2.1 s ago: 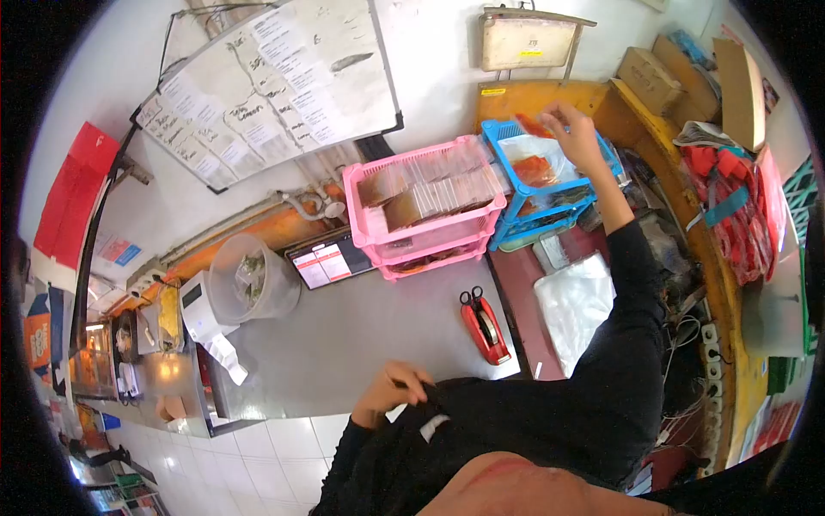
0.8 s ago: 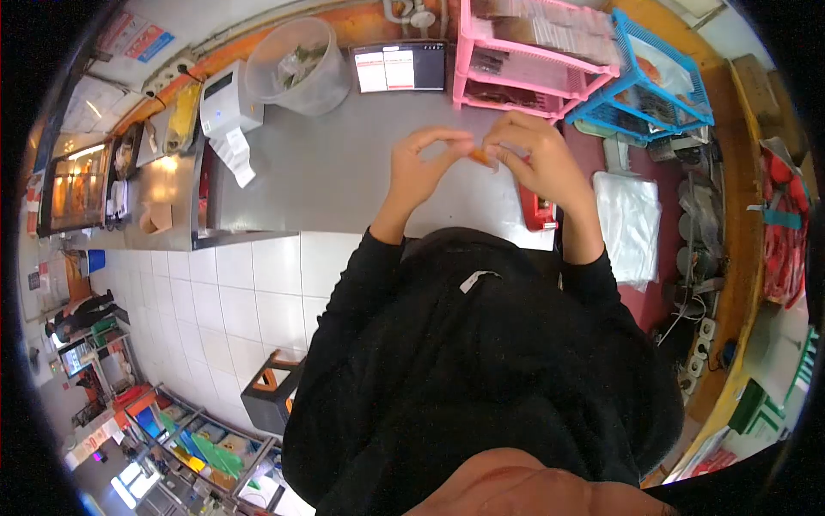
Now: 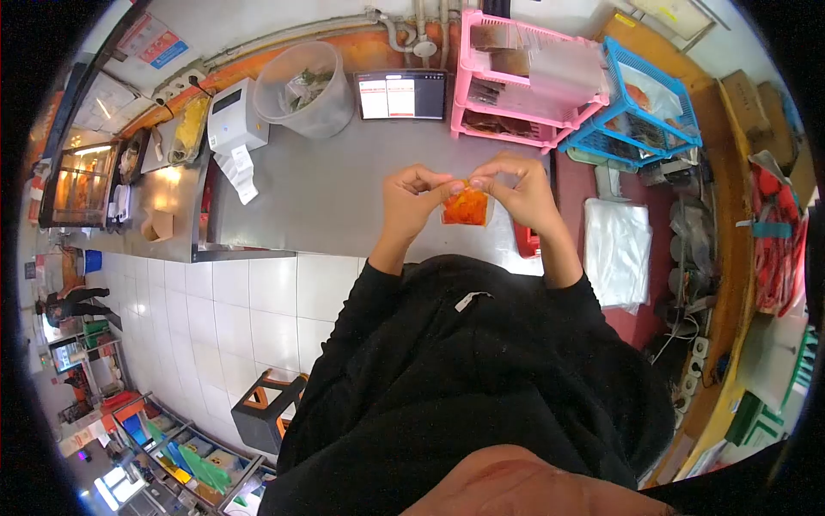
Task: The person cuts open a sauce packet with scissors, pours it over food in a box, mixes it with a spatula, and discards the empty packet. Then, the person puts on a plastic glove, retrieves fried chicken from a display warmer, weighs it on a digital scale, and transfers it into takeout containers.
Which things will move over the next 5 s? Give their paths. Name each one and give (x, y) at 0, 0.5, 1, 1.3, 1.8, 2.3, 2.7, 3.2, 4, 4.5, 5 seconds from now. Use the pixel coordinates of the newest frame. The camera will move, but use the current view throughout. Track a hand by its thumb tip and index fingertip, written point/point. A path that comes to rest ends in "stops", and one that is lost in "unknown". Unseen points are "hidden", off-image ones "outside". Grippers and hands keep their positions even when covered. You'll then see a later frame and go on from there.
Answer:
orange sauce packet: (465, 205) (462, 182) (464, 166) (463, 153) (480, 156) (496, 168) (505, 168) (514, 178) (445, 176) (403, 204) (267, 313)
black-handled scissors: (534, 183) (534, 183) (552, 184) (614, 142) (573, 194) (560, 182) (565, 184) (559, 183) (573, 194) (539, 186) hidden
left hand: (455, 185)/(448, 176) (473, 192)/(469, 175) (479, 183)/(471, 160) (481, 164)/(472, 146) (498, 160)/(490, 146) (513, 177)/(508, 164) (522, 179)/(517, 165) (535, 199)/(527, 181) (468, 181)/(457, 171) (426, 198)/(414, 192) (278, 302)/(273, 299)
right hand: (475, 181)/(475, 176) (531, 156)/(535, 149) (553, 176)/(555, 181) (625, 156)/(614, 163) (573, 215)/(554, 169) (574, 221)/(567, 178) (581, 216)/(576, 180) (572, 214)/(570, 162) (578, 194)/(583, 194) (536, 179)/(538, 185) (554, 164)/(557, 152)

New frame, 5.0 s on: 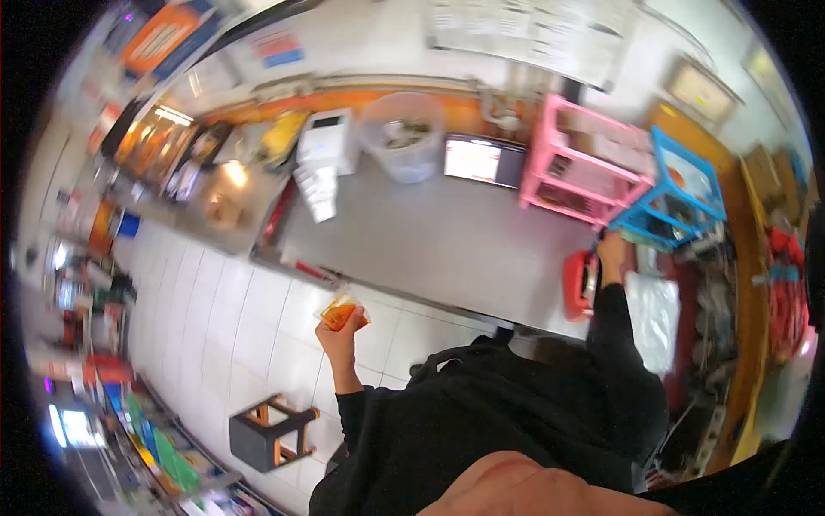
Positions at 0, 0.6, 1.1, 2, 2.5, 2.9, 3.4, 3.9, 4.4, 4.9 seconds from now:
orange sauce packet: (342, 312) (221, 334) (157, 378) (106, 370) (96, 389) (95, 380) (98, 408) (104, 423) stops
left hand: (357, 304)/(350, 302) (227, 332)/(206, 327) (153, 373)/(153, 390) (104, 371)/(101, 378) (131, 396)/(134, 395) (117, 401)/(115, 401) (96, 407)/(92, 406) (104, 425)/(104, 425) stops
right hand: (605, 237)/(608, 226) (270, 309)/(271, 307) (160, 367)/(154, 363) (108, 365)/(109, 365) (96, 387)/(96, 386) (94, 377)/(95, 378) (97, 404)/(98, 405) (103, 422)/(104, 424) stops

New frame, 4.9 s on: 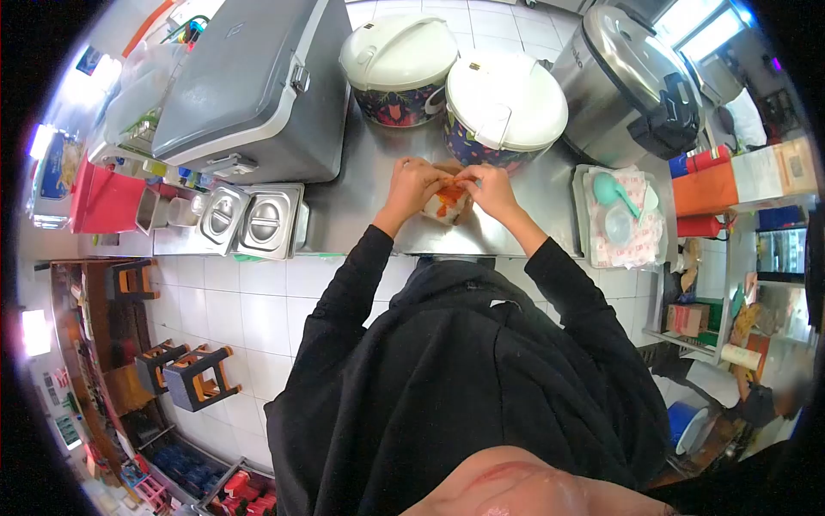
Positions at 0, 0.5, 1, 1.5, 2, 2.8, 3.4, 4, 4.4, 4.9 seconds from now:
orange sauce packet: (450, 188) (455, 181) (452, 181) (451, 180) (453, 182) (460, 177) (468, 186) (466, 181) (455, 190) (452, 194)
left hand: (441, 181)/(448, 173) (449, 177)/(460, 161) (446, 175)/(459, 161) (443, 174)/(458, 156) (420, 175)/(406, 136) (381, 191)/(368, 173) (388, 193)/(378, 176) (383, 202)/(375, 184) (383, 208)/(374, 192) (390, 228)/(387, 215)
right hand: (461, 180)/(460, 173) (462, 176)/(461, 166) (464, 181)/(458, 171) (463, 181)/(462, 169) (472, 178)/(466, 173) (478, 181)/(473, 178) (478, 177)/(475, 171) (489, 185)/(482, 182) (474, 189)/(463, 185) (470, 214)/(464, 199)

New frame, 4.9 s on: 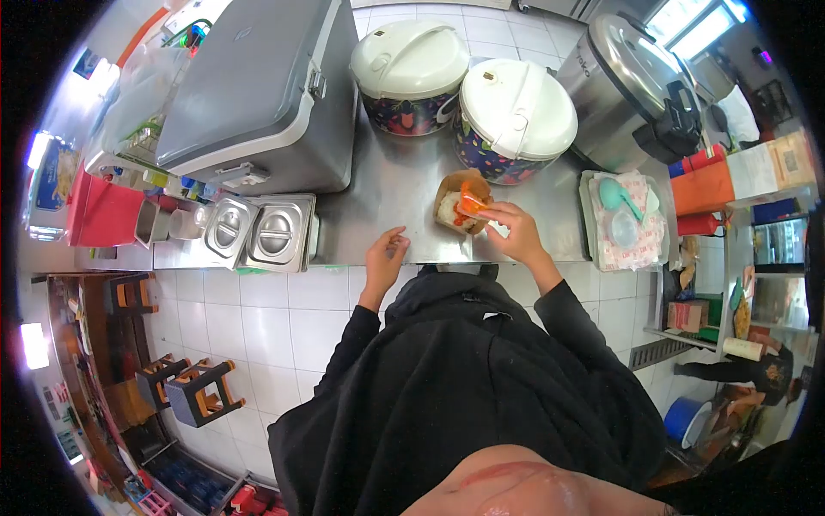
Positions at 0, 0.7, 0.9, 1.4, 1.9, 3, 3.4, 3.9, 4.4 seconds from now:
orange sauce packet: (470, 204) (482, 193) (541, 195) (693, 320) (731, 284) (733, 120) (709, 61) (644, 14) outside
dark red cloth: hidden hidden hidden (651, 125) (651, 125) (651, 125) (644, 113) (630, 124) (630, 119)
left hand: (406, 239)/(403, 226) (443, 288)/(446, 290) (451, 294)/(445, 294) (537, 315)/(530, 308) (623, 294)/(611, 290) (680, 173)/(674, 167) (662, 121)/(654, 107) (632, 106)/(627, 102) (625, 100)/(621, 98)
right hand: (488, 224)/(483, 209) (479, 243)/(490, 209) (523, 248)/(545, 216) (671, 335)/(690, 331) (716, 297)/(728, 292) (729, 135)/(734, 128) (705, 73)/(708, 67) (650, 28)/(648, 20) outside

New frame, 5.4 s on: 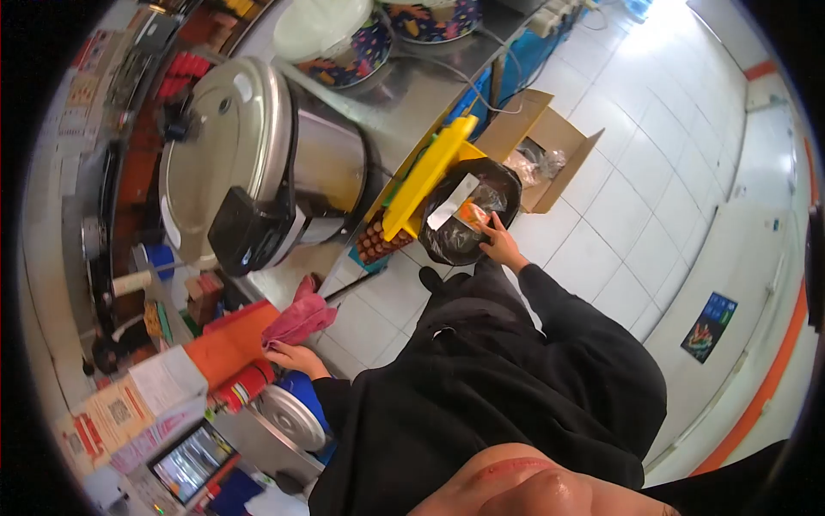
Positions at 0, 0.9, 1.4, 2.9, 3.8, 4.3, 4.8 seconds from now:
dark red cloth: (299, 317) (277, 417) (204, 341) (135, 143) (195, 21) outside outside
left hand: (272, 338)/(267, 334) (255, 425)/(248, 417) (173, 356)/(174, 349) (120, 145)/(123, 144) (178, 15)/(181, 13) outside outside
right hand: (484, 243)/(480, 220) (263, 420)/(247, 409) (205, 338)/(204, 333) (122, 141)/(121, 142) (180, 26)/(180, 23) outside outside

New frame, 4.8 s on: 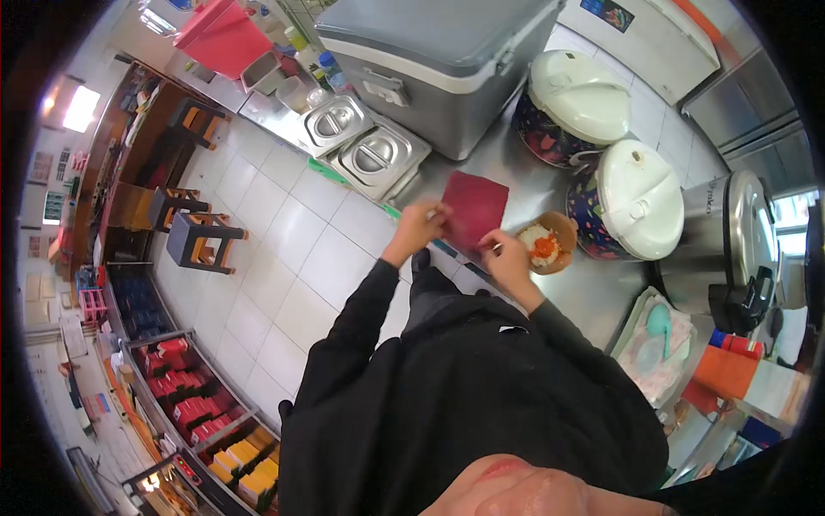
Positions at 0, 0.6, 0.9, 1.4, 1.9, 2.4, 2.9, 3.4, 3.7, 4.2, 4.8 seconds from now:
steel food pan lid: (375, 156) (375, 156) (371, 158) (425, 167) (432, 181) (384, 164) (386, 157) stops
white plastic spatula: hidden hidden hidden (363, 150) (366, 149) (286, 114) (453, 174) (580, 253) (558, 245) (544, 247) (543, 250)
left hand: (447, 220)/(449, 207) (344, 130)/(339, 119) (313, 119)/(309, 110) (361, 181)/(359, 168) (365, 141)/(366, 135) (240, 127)/(250, 119) (415, 237)/(431, 235) (523, 276)/(521, 204) (548, 271)/(524, 212) (543, 269)/(531, 218) (541, 270)/(532, 220)
right hand: (487, 246)/(485, 240) (406, 167)/(412, 152) (377, 159)/(371, 141) (434, 170)/(417, 147) (444, 182)/(430, 152) (389, 169)/(380, 151) (433, 180)/(433, 171) (595, 282)/(595, 277) (572, 265)/(574, 265) (549, 260)/(553, 263) (552, 258)/(559, 264)

